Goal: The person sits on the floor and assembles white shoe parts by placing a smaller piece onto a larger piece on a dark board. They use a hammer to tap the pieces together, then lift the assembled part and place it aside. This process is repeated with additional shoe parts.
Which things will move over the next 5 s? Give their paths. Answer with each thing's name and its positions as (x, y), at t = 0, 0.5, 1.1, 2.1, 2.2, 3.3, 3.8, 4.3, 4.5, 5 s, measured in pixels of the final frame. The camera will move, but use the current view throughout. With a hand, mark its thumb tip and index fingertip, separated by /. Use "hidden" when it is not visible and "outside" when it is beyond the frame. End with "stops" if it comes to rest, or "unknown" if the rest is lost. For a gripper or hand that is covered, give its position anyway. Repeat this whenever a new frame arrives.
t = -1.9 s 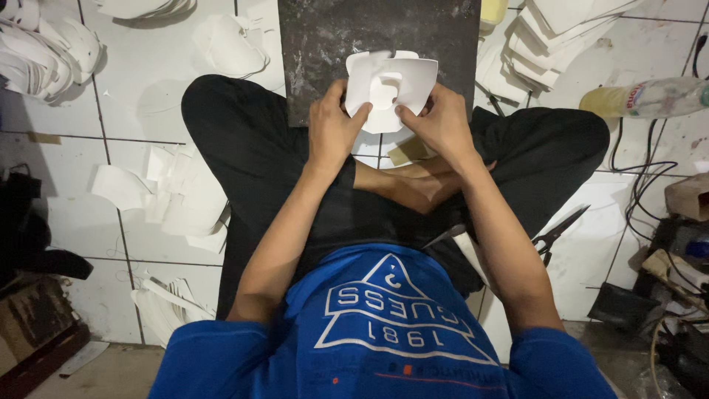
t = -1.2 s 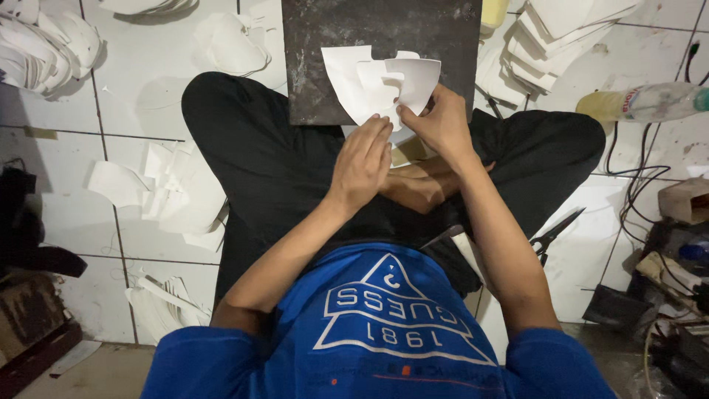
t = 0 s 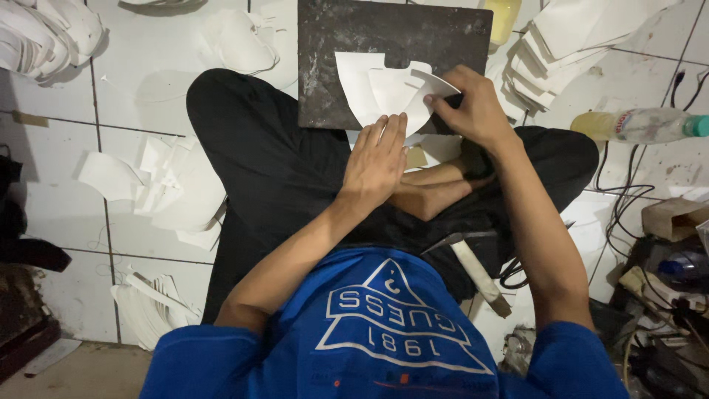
white U-shaped shoe piece: (390, 100) (389, 97) (393, 92) (392, 88) (386, 88) (383, 115) (382, 60) (384, 56) (386, 54) (391, 53)
small white notched shoe piece: (395, 88) (395, 87) (395, 85) (394, 79) (391, 79) (403, 116) (381, 69) (384, 71) (385, 72) (390, 75)
left hand: (404, 149)/(404, 115) (416, 137)/(407, 105) (422, 133)/(411, 101) (428, 120)/(420, 82) (430, 122)/(419, 83) (348, 106)/(373, 130) (392, 111)/(401, 85) (395, 110)/(403, 80) (394, 111)/(399, 82) (368, 75)/(390, 62)
right hand: (430, 96)/(437, 93) (432, 99)/(444, 95) (435, 77)/(450, 71) (430, 63)/(450, 52) (423, 65)/(424, 54) (421, 80)/(415, 52) (419, 67)/(424, 58) (425, 41)/(421, 46) (415, 45)/(426, 63) (414, 60)/(434, 64)

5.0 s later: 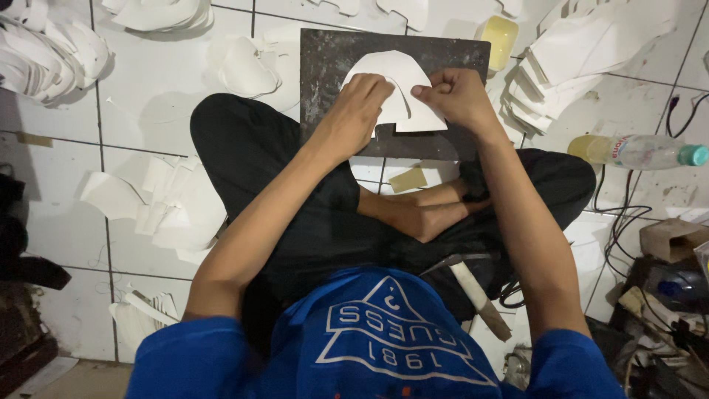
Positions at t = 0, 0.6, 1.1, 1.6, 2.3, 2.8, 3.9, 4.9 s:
white U-shaped shoe piece: (392, 84) (392, 84) (391, 86) (393, 85) (397, 88) (398, 93) (407, 167) (403, 106)
small white notched shoe piece: (391, 104) (395, 104) (391, 101) (392, 101) (394, 103) (393, 107) (405, 183) (394, 117)
hammer with white-wrapped handle: (474, 292) (474, 292) (474, 292) (474, 292) (474, 292) (474, 292) (474, 292) (489, 273)
left hand: (370, 106)/(391, 95) (381, 111)/(396, 76) (371, 114)/(410, 96) (378, 115)/(410, 99) (402, 127)/(412, 111) (382, 94)/(395, 79) (404, 156)/(392, 161) (373, 117)/(376, 96)
right hand: (415, 89)/(434, 95) (427, 98)/(435, 92) (420, 108)/(430, 101) (426, 112)/(435, 109) (423, 123)/(435, 106) (397, 168)/(404, 128) (417, 145)/(421, 139) (490, 288)/(496, 277)

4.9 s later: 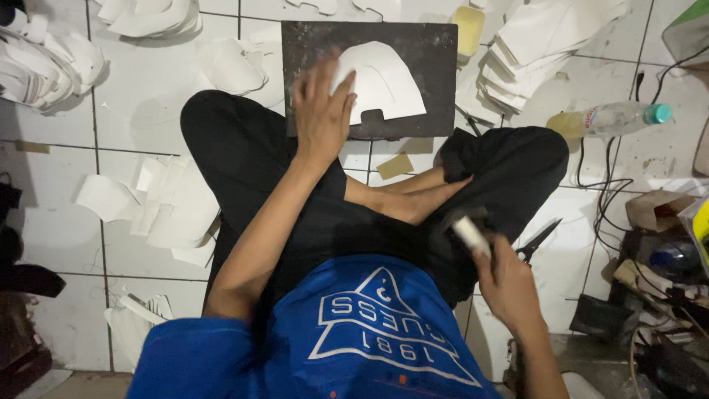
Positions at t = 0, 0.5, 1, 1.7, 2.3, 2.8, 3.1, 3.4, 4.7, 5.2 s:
white U-shaped shoe piece: (379, 80) (371, 78) (369, 77) (361, 78) (362, 79) (362, 79) (364, 80) (367, 76) (380, 62) (338, 63)
small white notched shoe piece: (371, 91) (367, 91) (368, 90) (362, 89) (358, 89) (365, 85) (364, 88) (366, 83) (376, 69) (338, 51)
hammer with white-wrapped handle: (476, 242) (406, 125) (423, 112) (399, 64) (371, 75) (366, 108) (371, 118) (383, 122) (457, 249) (454, 254)
left hand: (352, 93)/(353, 71) (358, 109)/(355, 79) (358, 106)/(355, 72) (358, 109)/(350, 67) (349, 129)/(321, 49) (348, 134)/(324, 54) (349, 136)/(328, 56) (346, 136)/(332, 57) (358, 28)/(350, 31) (336, 90)/(327, 68)
right hand: (478, 253)/(484, 244) (411, 131)/(409, 143) (428, 120)/(420, 113) (403, 69)/(404, 94) (374, 81)/(379, 106) (363, 112)/(373, 132) (367, 124)/(373, 128) (389, 126)/(388, 147) (450, 256)/(473, 261) (453, 209)/(471, 205)

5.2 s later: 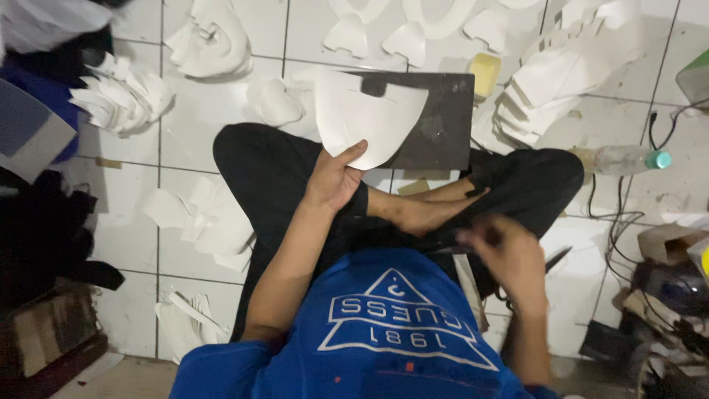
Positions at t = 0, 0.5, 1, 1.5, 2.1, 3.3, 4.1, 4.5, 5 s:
white U-shaped shoe piece: (370, 120) (418, 175) (419, 191) (403, 164) (298, 32) outside stops
small white notched shoe piece: (371, 111) (421, 167) (418, 188) (401, 155) (295, 23) outside outside outside hidden
small white notched shoe piece: (347, 35) (347, 35) (347, 35) (347, 35) (347, 35) (336, 4) (403, 134) (402, 137) (409, 121)
white U-shaped shoe piece: (357, 8) (357, 8) (357, 8) (357, 8) (357, 8) (357, 8) outside outside (360, 19)
left hand: (368, 141)/(360, 121) (393, 165)/(388, 172) (384, 183)/(383, 192) (405, 178)/(394, 170) (306, 44)/(293, 40) outside (367, 20)/(364, 9) (353, 1)/outside (348, 54)/(337, 28)
right hand: (463, 240)/(479, 238) (452, 161)/(459, 166) (435, 199)/(447, 191) (406, 183)/(423, 169) (437, 127)/(438, 126) (436, 137)/(438, 129) (412, 138)/(414, 130) (413, 139)/(413, 128) (421, 140)/(441, 130)

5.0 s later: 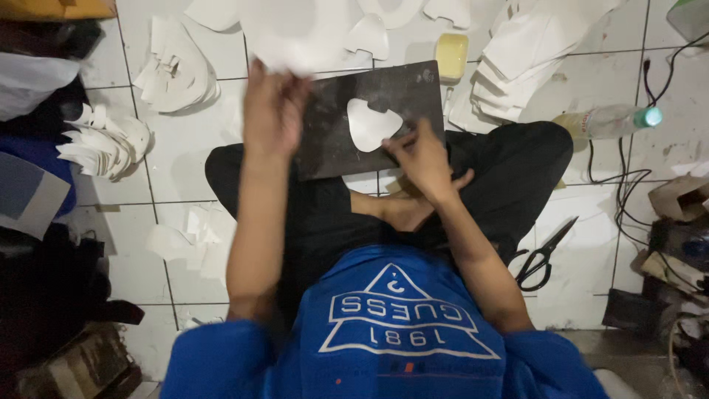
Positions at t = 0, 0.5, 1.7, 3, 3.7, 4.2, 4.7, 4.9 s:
white U-shaped shoe piece: (295, 35) (372, 164) (382, 147) (377, 141) stops
left hand: (287, 75)/(272, 50) (352, 180)/(347, 157) (380, 162)/(374, 154) (367, 148)/(355, 140) (368, 144)/(353, 138) (371, 152)/(359, 147) (369, 143)/(352, 140) (367, 143)/(350, 136)
right hand: (386, 142)/(407, 128) (389, 172)/(402, 149) (398, 153)/(401, 149) (389, 144)/(402, 135) (393, 144)/(406, 138) (392, 149)/(401, 140) (391, 144)/(405, 133) (391, 142)/(406, 134)

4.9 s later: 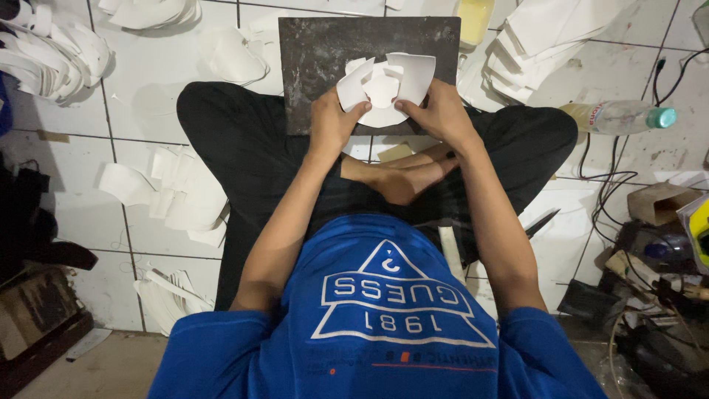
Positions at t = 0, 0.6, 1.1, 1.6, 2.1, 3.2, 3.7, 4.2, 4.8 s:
white U-shaped shoe piece: (385, 95) (386, 96) (385, 96) (376, 92) (369, 102) (374, 88) (374, 89) (373, 87) (375, 83)
left hand: (371, 102)/(352, 92) (371, 102)/(357, 87) (372, 104)/(360, 89) (396, 143)/(391, 115) (403, 174)/(392, 122) (393, 120)/(391, 95) (402, 119)/(394, 87) (397, 110)/(393, 87) (386, 103)/(401, 71)
right hand: (398, 106)/(415, 98) (397, 105)/(416, 99) (394, 100)/(413, 94) (395, 101)/(414, 96) (390, 121)/(395, 106) (417, 83)/(416, 80) (413, 75)/(429, 67) (417, 68)/(432, 59) (413, 68)/(422, 46)

